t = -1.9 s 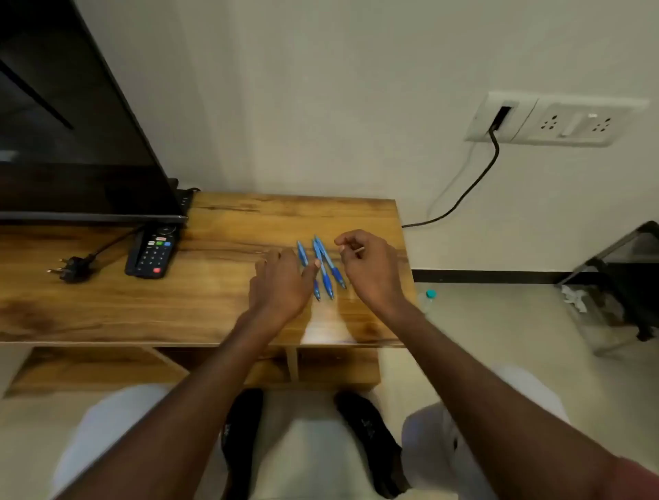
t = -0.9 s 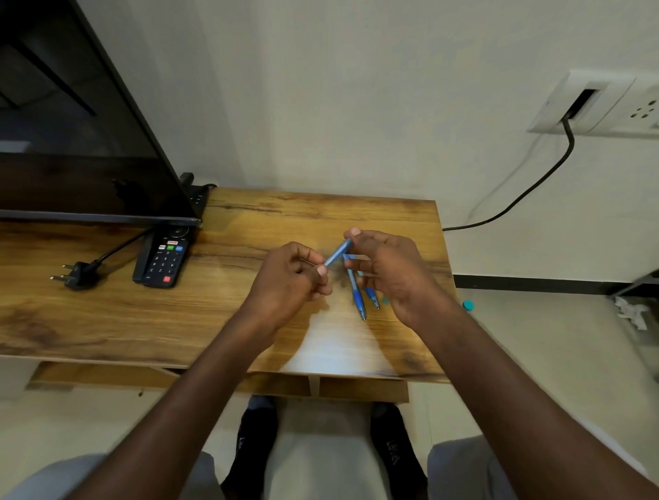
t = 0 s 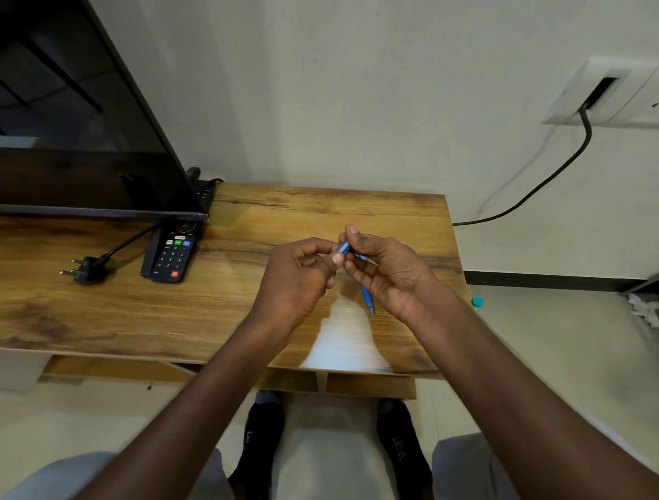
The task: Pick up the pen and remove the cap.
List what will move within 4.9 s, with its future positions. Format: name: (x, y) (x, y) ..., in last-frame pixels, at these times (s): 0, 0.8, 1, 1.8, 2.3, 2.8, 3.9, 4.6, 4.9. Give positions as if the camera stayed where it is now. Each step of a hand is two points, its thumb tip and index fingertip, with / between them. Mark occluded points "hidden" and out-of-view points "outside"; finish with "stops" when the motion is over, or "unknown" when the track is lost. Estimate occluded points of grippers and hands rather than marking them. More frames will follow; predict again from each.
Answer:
blue mechanical pencil: (326, 268) (311, 282) (311, 275) (320, 287) (319, 290) (323, 292) (323, 300) stops
small translucent blue pencil cap: (347, 244) hidden hidden (379, 256) stops
teal pencil lead case: hidden hidden (397, 292) (397, 292) (402, 288) (415, 281) (356, 248) stops
tiny white pencil eraser plug: hidden (334, 242) (330, 240) (337, 257) (336, 261) (339, 263) hidden hidden hidden
left hand: (335, 254)/(345, 248) (323, 259)/(334, 250) (319, 257)/(327, 244) (332, 270)/(329, 258) (335, 274)/(327, 258) (341, 275)/(327, 253) (340, 235)/(341, 241) stops
right hand: (345, 231)/(341, 238) (348, 232)/(339, 232) (363, 230)/(365, 230) (381, 237)/(375, 237) (388, 267)/(414, 263) (403, 254)/(404, 257) (356, 253)/(355, 248) (351, 255)/(351, 252) (351, 257)/(352, 253)

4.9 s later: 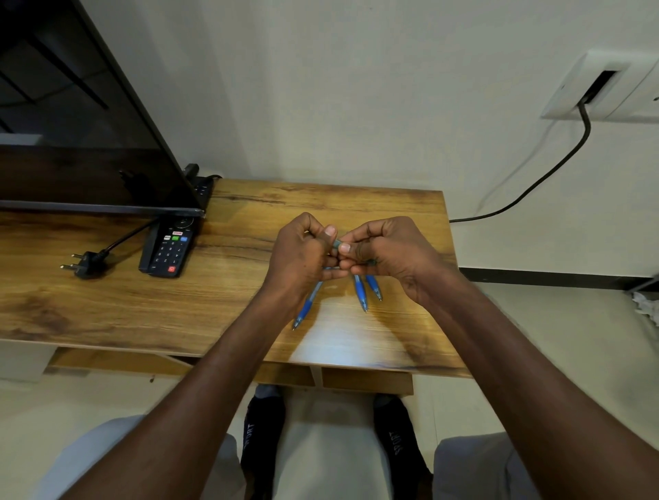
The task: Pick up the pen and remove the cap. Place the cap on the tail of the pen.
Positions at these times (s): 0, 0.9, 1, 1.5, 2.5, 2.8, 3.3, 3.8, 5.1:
teal pencil lead case: (347, 248) (346, 248) (371, 233) (437, 225) (379, 230) (368, 239) (371, 234) (381, 222) (381, 224)
left hand: (330, 228)/(329, 239) (306, 248)/(301, 244) (324, 246)/(319, 240) (410, 268)/(418, 261) (320, 188)/(380, 202) (305, 190)/(373, 200) (307, 188)/(371, 198) (336, 188)/(361, 208) (350, 192)/(352, 193)
right hand: (344, 253)/(345, 249) (342, 238)/(342, 236) (361, 225)/(361, 223) (423, 215)/(426, 212) (370, 233)/(364, 221) (363, 239)/(349, 228) (366, 232)/(355, 223) (379, 223)/(369, 214) (382, 226)/(371, 213)

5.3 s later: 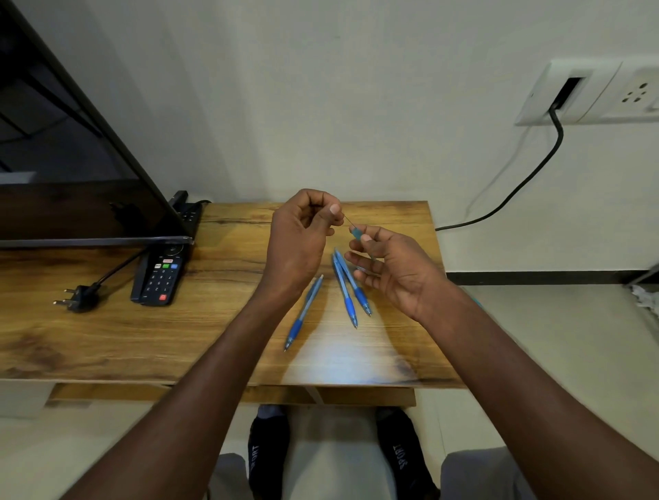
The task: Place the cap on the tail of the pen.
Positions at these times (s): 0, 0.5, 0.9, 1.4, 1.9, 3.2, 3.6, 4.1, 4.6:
blue mechanical pencil: (304, 311) (304, 311) (304, 311) (304, 311) (304, 311) (304, 311) (296, 310) (324, 283) (323, 278)
teal pencil lead case: (361, 240) (375, 250) (399, 294) (394, 307) stops
thin pencil lead: (347, 220) (318, 212) (341, 251) (340, 256) (339, 262) hidden (369, 260) hidden hidden
tiny white pencil eraser plug: (321, 276) (321, 276) (321, 276) hidden hidden hidden (320, 270) (340, 245) (346, 245)
left hand: (331, 206)/(334, 207) (309, 189)/(316, 191) (345, 223)/(350, 227) (349, 239)/(353, 244) (339, 241)/(342, 246) (325, 268)/(314, 267) (321, 278)/(315, 277) (329, 254)/(341, 259) (331, 254)/(347, 249)
right hand: (363, 243)/(350, 231) (376, 232)/(366, 229) (391, 264)/(389, 268) (389, 284)/(397, 283) (391, 260)/(389, 264) (355, 261)/(353, 247) (354, 251)/(354, 236) (365, 220)/(368, 199) (362, 220)/(367, 199)

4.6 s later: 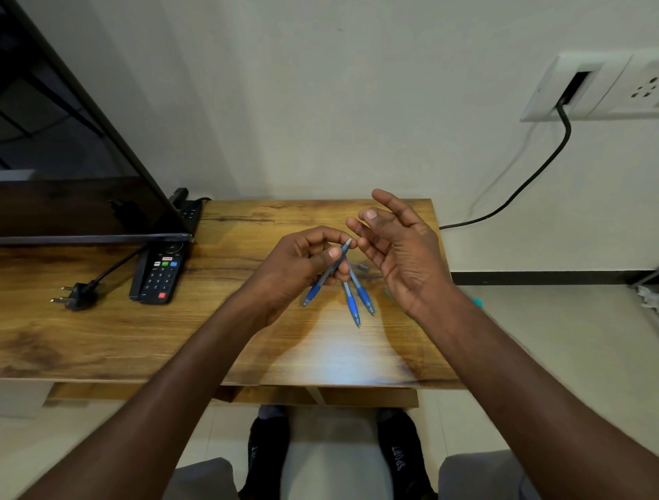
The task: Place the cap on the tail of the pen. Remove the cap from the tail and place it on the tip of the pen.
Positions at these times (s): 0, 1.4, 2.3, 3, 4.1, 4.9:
blue mechanical pencil: (327, 272) (331, 277) (329, 277) (330, 276) (311, 294) (295, 305)
left hand: (334, 251)/(350, 246) (338, 252)/(351, 248) (338, 249)/(352, 245) (339, 249)/(352, 244) (326, 248)/(329, 253) (308, 243)/(311, 251)
right hand: (366, 216)/(371, 195) (364, 220)/(372, 199) (363, 221)/(371, 200) (362, 219)/(371, 201) (342, 258)/(341, 245) (334, 267)/(331, 256)

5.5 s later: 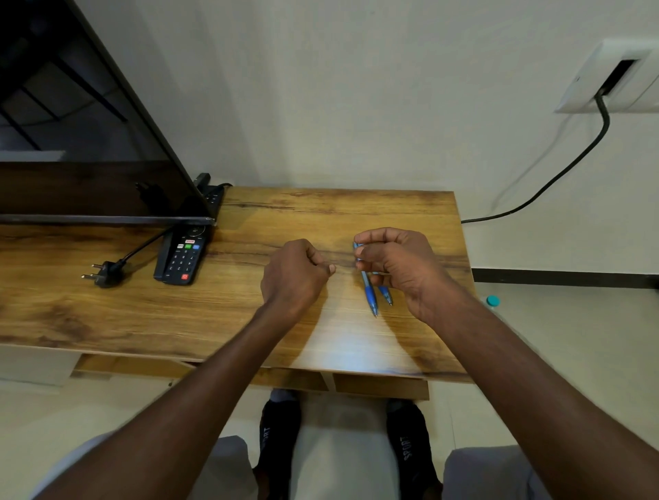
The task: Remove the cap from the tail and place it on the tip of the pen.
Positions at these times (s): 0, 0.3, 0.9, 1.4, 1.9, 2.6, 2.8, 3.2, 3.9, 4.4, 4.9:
blue mechanical pencil: (318, 284) (319, 280) (323, 271) (337, 274) (339, 276) (336, 275) (336, 275) (335, 274) (281, 278) (281, 284) (295, 295)
left hand: (334, 262)/(321, 261) (327, 246)/(315, 253) (334, 260)/(347, 253) (357, 262)/(364, 255) (358, 262)/(366, 257) (357, 262)/(365, 258) (357, 261)/(365, 256) (354, 261)/(364, 256) (304, 261)/(300, 255) (310, 270)/(298, 261) (321, 277)/(305, 266)
right hand: (360, 255)/(357, 244) (362, 254)/(360, 241) (372, 225)/(368, 215) (363, 221)/(365, 204) (364, 222)/(368, 205) (356, 233)/(355, 216) (356, 231)/(354, 217) (359, 226)/(351, 220) (351, 249)/(339, 243) (332, 261)/(326, 252) (348, 258)/(341, 249)

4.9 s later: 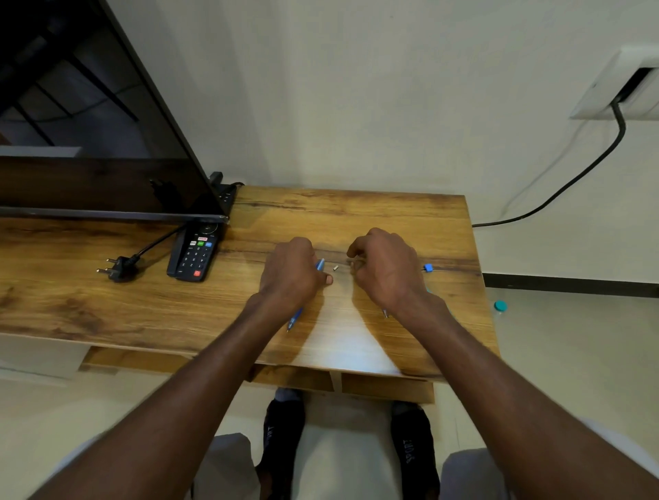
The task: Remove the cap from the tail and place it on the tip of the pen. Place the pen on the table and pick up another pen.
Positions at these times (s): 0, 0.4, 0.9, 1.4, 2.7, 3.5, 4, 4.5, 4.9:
teal pencil lead case: (432, 300) (432, 300) (432, 300) (429, 291) (423, 235) (419, 238) (419, 240) stops
small blue lead case cap: (427, 268) (427, 268) (427, 268) (427, 268) (415, 230) hidden hidden hidden (409, 236)
left hand: (331, 277)/(316, 266) (333, 277)/(315, 263) (380, 258)/(373, 246) (417, 259)/(424, 242) (406, 233)/(407, 226) (401, 231)/(400, 225) (402, 235)/(401, 230) (400, 237)/(398, 232) (399, 242)/(403, 233)
right hand: (360, 259)/(352, 250) (365, 243)/(354, 239) (440, 253)/(438, 257) (425, 286)/(435, 276) (422, 238)/(423, 231) (419, 238)/(417, 229) stops

